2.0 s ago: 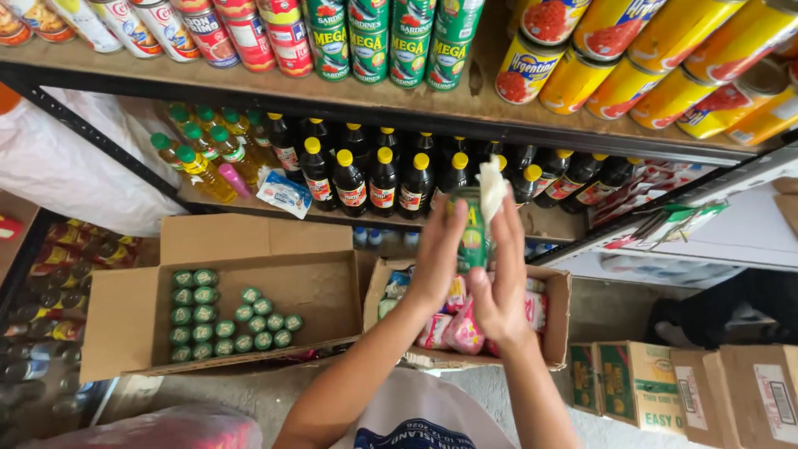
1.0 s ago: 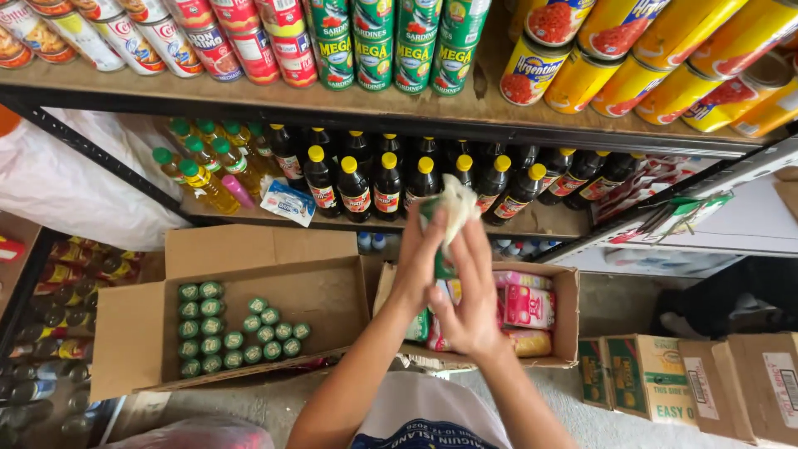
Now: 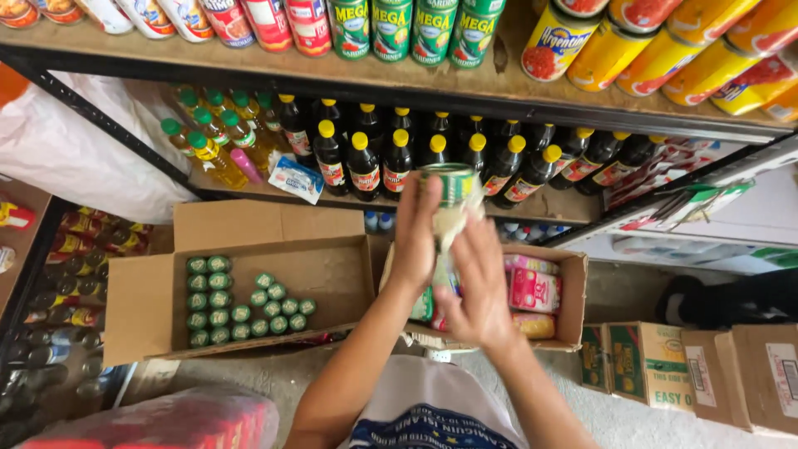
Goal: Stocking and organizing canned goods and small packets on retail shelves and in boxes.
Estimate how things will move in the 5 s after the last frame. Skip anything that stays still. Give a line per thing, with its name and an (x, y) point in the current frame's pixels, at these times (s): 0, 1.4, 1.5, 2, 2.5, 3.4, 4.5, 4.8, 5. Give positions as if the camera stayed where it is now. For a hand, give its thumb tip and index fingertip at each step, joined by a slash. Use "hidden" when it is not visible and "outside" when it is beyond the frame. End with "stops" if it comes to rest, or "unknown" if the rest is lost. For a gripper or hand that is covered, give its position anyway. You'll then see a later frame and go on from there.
green Mega sardine can: (450, 200) (522, 281) (515, 263) (529, 238) (544, 251) (583, 304) (555, 278) (556, 269) (560, 273)
white wiping cloth: (454, 221) (540, 227) (537, 236) (553, 280) (571, 291) (619, 302) (590, 283) (589, 277) (598, 269)
left hand: (437, 184)/(446, 172) (553, 249)/(522, 211) (530, 228)/(516, 199) (529, 231)/(515, 203) (557, 249)/(536, 220) (628, 365)/(585, 268) (565, 278)/(577, 250) (564, 270)/(579, 241) (565, 271)/(580, 245)
right hand: (436, 294)/(449, 229) (545, 324)/(537, 232) (521, 345)/(525, 262) (546, 374)/(546, 297) (543, 372)/(565, 300) (649, 313)/(630, 301) (603, 287)/(596, 287) (595, 280)/(591, 281) (608, 267)/(607, 268)

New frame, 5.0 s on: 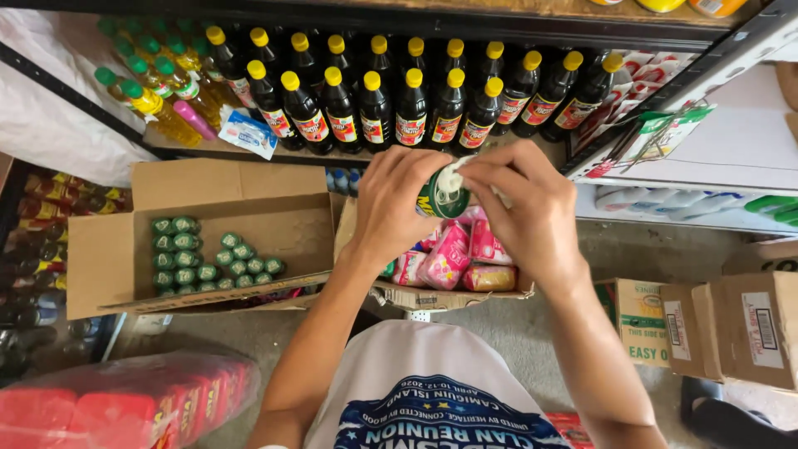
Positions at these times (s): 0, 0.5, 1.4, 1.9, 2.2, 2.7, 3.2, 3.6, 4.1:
green Mega sardine can: (440, 192) (438, 186) (446, 188) (454, 184) (451, 200) (448, 198) (448, 192) (441, 165) (438, 162)
white wiping cloth: (454, 177) (431, 186) (461, 180) (452, 200) (460, 184) (459, 196) (461, 205) (456, 206) (431, 212)
left hand: (453, 194)/(449, 158) (452, 188)/(447, 155) (461, 184)/(453, 153) (464, 181)/(461, 153) (461, 185)/(462, 164) (462, 189)/(458, 164) (468, 209)/(454, 156) (423, 143)/(437, 138) (448, 150)/(456, 136)
right hand: (466, 175)/(460, 174) (446, 182)/(435, 188) (468, 178)/(465, 176) (459, 207)/(455, 207) (474, 173)/(465, 178) (471, 189)/(465, 194) (481, 206)/(473, 215) (470, 231)/(443, 218) (422, 281)/(433, 206)

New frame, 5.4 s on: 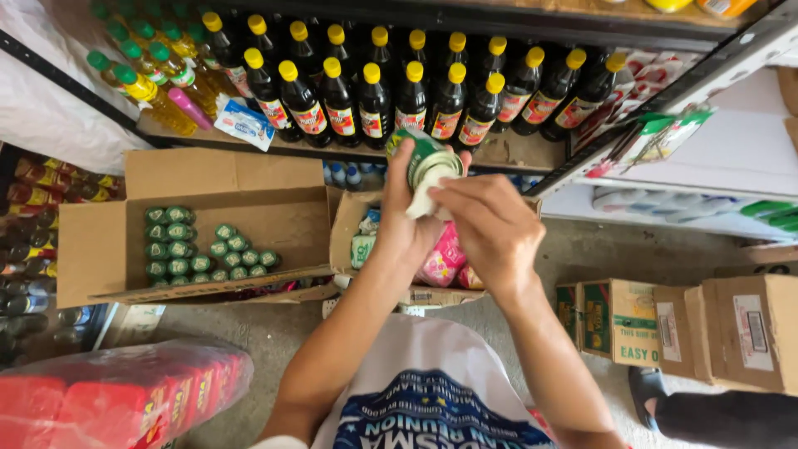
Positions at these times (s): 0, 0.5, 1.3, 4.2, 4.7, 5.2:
green Mega sardine can: (424, 160) (419, 162) (401, 31) hidden hidden hidden
white wiping cloth: (425, 197) (402, 202) (447, 60) hidden hidden (457, 69)
green Mega sardine can: (226, 232) (226, 232) (226, 232) (219, 208) (210, 178) (251, 116)
left hand: (414, 145)/(434, 152) (411, 144)/(417, 150) (438, 54)/outside (252, 213)/(252, 209) (250, 193)/(231, 178) (298, 129)/(296, 112)
right hand: (447, 188)/(430, 198) (424, 207)/(409, 213) (457, 69)/(450, 67) unknown

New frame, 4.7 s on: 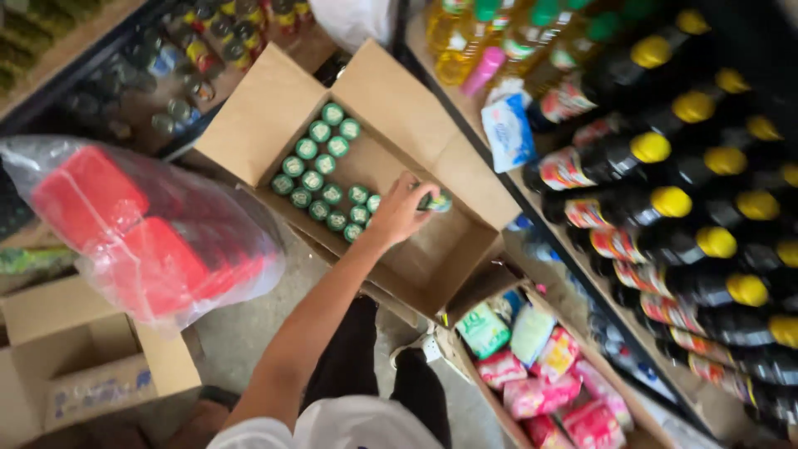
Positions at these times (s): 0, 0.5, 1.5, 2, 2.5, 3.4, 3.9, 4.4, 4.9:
white wiping cloth: hidden outside outside outside (656, 425) (579, 441) outside outside (662, 429)
green Mega sardine can: (433, 201) (686, 448) outside outside outside outside outside outside outside
left hand: (433, 213)/(434, 189) (622, 360)/(624, 312) (629, 391)/(646, 378) (639, 389)/(661, 380) (635, 388)/(662, 373) (626, 373)/(648, 373) (656, 415)/(674, 411) (651, 399)/(662, 373) (660, 387)/(676, 370)

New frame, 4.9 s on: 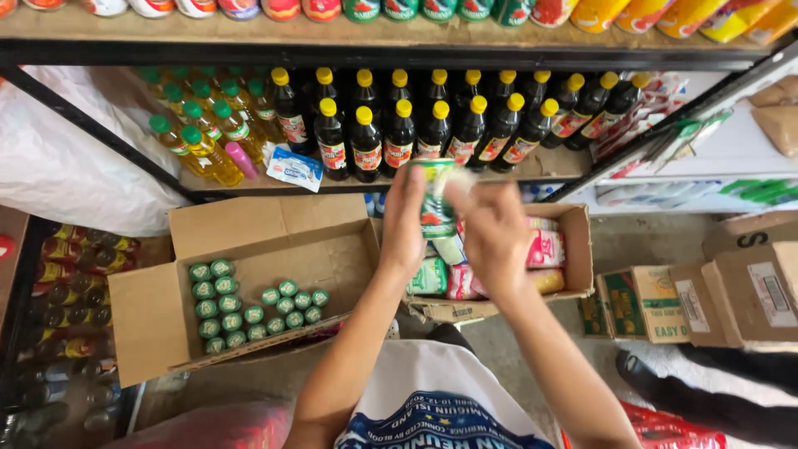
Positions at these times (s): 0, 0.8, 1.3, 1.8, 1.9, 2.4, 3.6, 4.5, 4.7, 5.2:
white wiping cloth: (454, 183) (438, 216) (428, 213) (456, 154) (443, 171) (455, 205) (436, 220) (448, 210) (441, 192) (412, 222)
green Mega sardine can: (435, 200) (428, 184) (424, 182) (441, 220) (441, 224) (427, 196) (433, 189) (437, 198) (441, 200) (413, 184)
left hand: (427, 170)/(442, 156) (410, 168)/(424, 148) (417, 175)/(420, 160) (425, 178)/(447, 162) (428, 183)/(449, 169) (428, 180)/(436, 165) (407, 171)/(442, 159) (424, 176)/(439, 155) (420, 179)/(445, 156) (395, 163)/(423, 156)
right hand: (476, 193)/(452, 189) (447, 234)/(430, 237) (450, 231)/(428, 233) (473, 192)/(447, 196) (469, 190)/(450, 188) (454, 226)/(441, 228) (444, 223)/(446, 212) (457, 213)/(447, 215) (456, 209)/(449, 214) (429, 229)/(423, 235)

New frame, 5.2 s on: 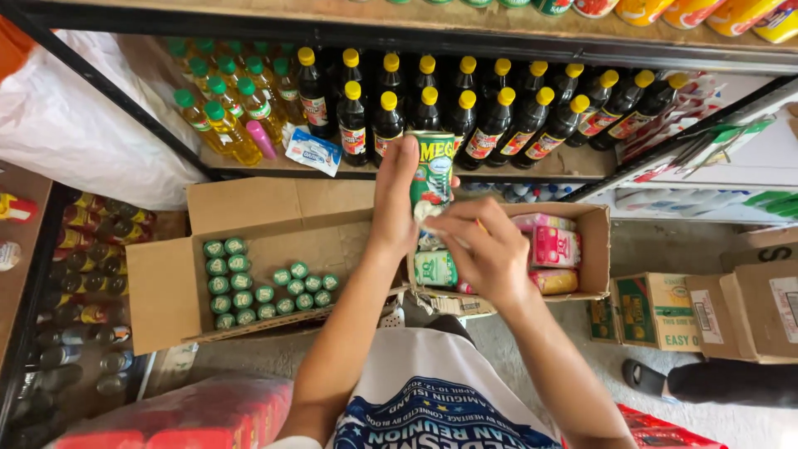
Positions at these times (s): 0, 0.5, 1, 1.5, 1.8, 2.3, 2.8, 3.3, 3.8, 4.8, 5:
white wiping cloth: (428, 212) (456, 214) (484, 169) (455, 203) (492, 155) (458, 207) (454, 221) (452, 195) (485, 167) (462, 178) (467, 172)
green Mega sardine can: (431, 172) (442, 189) (468, 217) (450, 179) (470, 200) (457, 186) (451, 173) (452, 194) (466, 215) (453, 198) (450, 195)
left hand: (414, 149)/(443, 144) (416, 159)/(451, 150) (460, 180)/(476, 169) (444, 152)/(464, 145) (460, 160)/(483, 150) (448, 163)/(466, 158) (434, 147)/(449, 131) (432, 160)/(467, 161) (449, 164)/(478, 177) (480, 195)/(465, 166) (471, 189)/(457, 163)
right hand: (445, 220)/(438, 226) (465, 194)/(456, 204) (485, 181)/(484, 185) (468, 209)/(467, 221) (491, 172)/(493, 172) (464, 214)/(463, 214) (471, 233)/(467, 230) (461, 206)/(455, 214) (482, 186)/(484, 183) (462, 187)/(465, 194) (463, 178)/(466, 178)

